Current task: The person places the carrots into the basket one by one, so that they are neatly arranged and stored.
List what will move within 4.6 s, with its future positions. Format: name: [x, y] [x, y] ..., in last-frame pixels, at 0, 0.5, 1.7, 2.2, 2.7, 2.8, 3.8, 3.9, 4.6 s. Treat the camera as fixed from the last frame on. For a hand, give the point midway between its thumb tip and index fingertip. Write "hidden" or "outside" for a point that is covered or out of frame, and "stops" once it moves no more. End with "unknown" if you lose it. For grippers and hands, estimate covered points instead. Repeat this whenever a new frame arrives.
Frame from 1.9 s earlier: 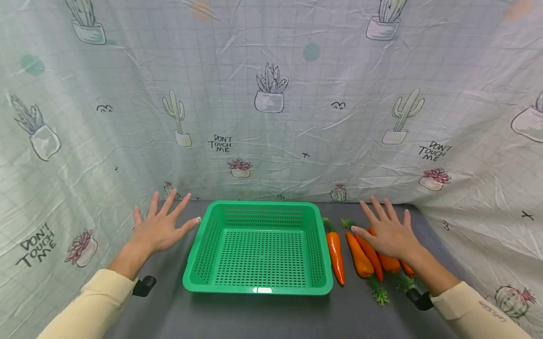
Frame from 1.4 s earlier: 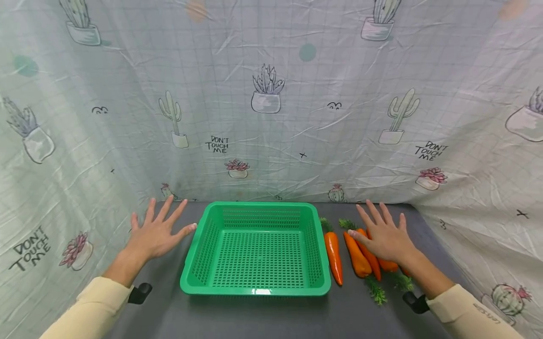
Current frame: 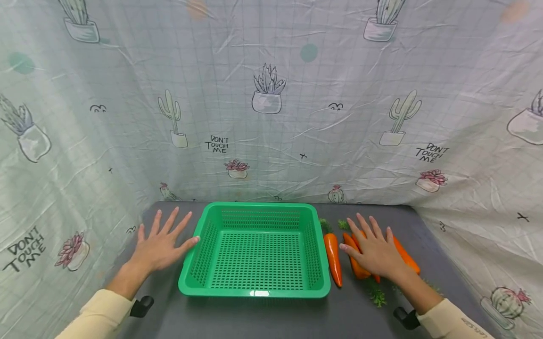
left hand: [192, 226] [193, 230] [197, 233] stops

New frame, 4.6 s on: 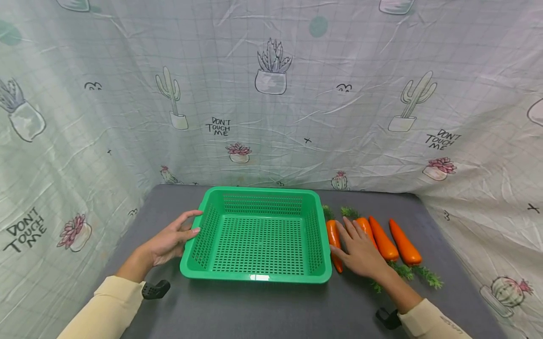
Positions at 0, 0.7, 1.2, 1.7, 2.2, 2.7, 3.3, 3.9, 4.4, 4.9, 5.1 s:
orange carrot with green leaves: [333, 241] [333, 241] [333, 241] [336, 238] [335, 238] [335, 236] [337, 236] [340, 231] [343, 226] [345, 221] [345, 220]
right hand: [332, 235] [332, 230] [331, 232] [333, 231] [332, 231] [334, 233] [335, 233] [337, 227] [341, 224] [343, 218] [343, 217]

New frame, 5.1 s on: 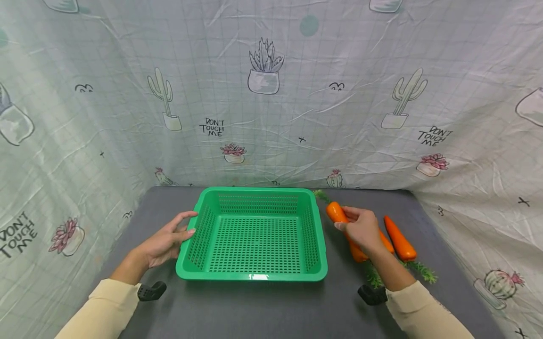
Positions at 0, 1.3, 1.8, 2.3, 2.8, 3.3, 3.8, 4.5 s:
orange carrot with green leaves: [339, 218] [330, 210] [324, 210] [319, 210] [313, 211] [309, 210] [302, 210] [292, 210]
right hand: [338, 215] [327, 209] [320, 209] [315, 209] [310, 210] [305, 209] [299, 210] [289, 210]

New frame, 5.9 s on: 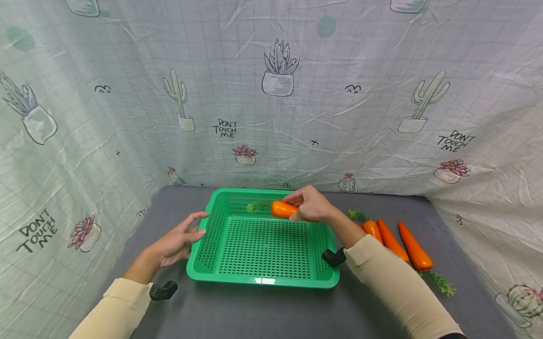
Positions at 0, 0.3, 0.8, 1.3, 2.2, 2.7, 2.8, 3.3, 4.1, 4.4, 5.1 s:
orange carrot with green leaves: [288, 211] [284, 212] [279, 211] [276, 211] [272, 212] [270, 212] [270, 213] [267, 214] [267, 215] stops
right hand: [285, 212] [281, 213] [277, 214] [272, 213] [269, 214] [268, 215] [267, 216] [265, 216] stops

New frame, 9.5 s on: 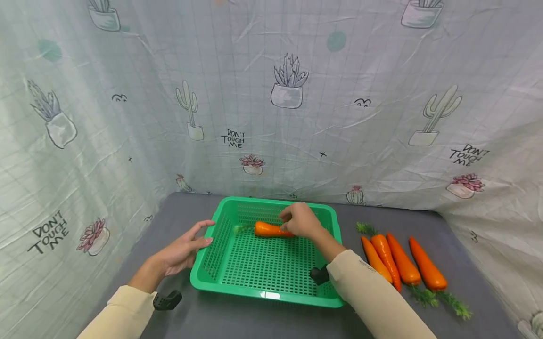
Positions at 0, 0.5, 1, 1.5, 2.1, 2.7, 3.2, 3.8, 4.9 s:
right hand: [278, 224] [294, 215] [318, 211] [336, 214] [353, 225] [365, 232] [369, 236] [374, 242] [380, 256]

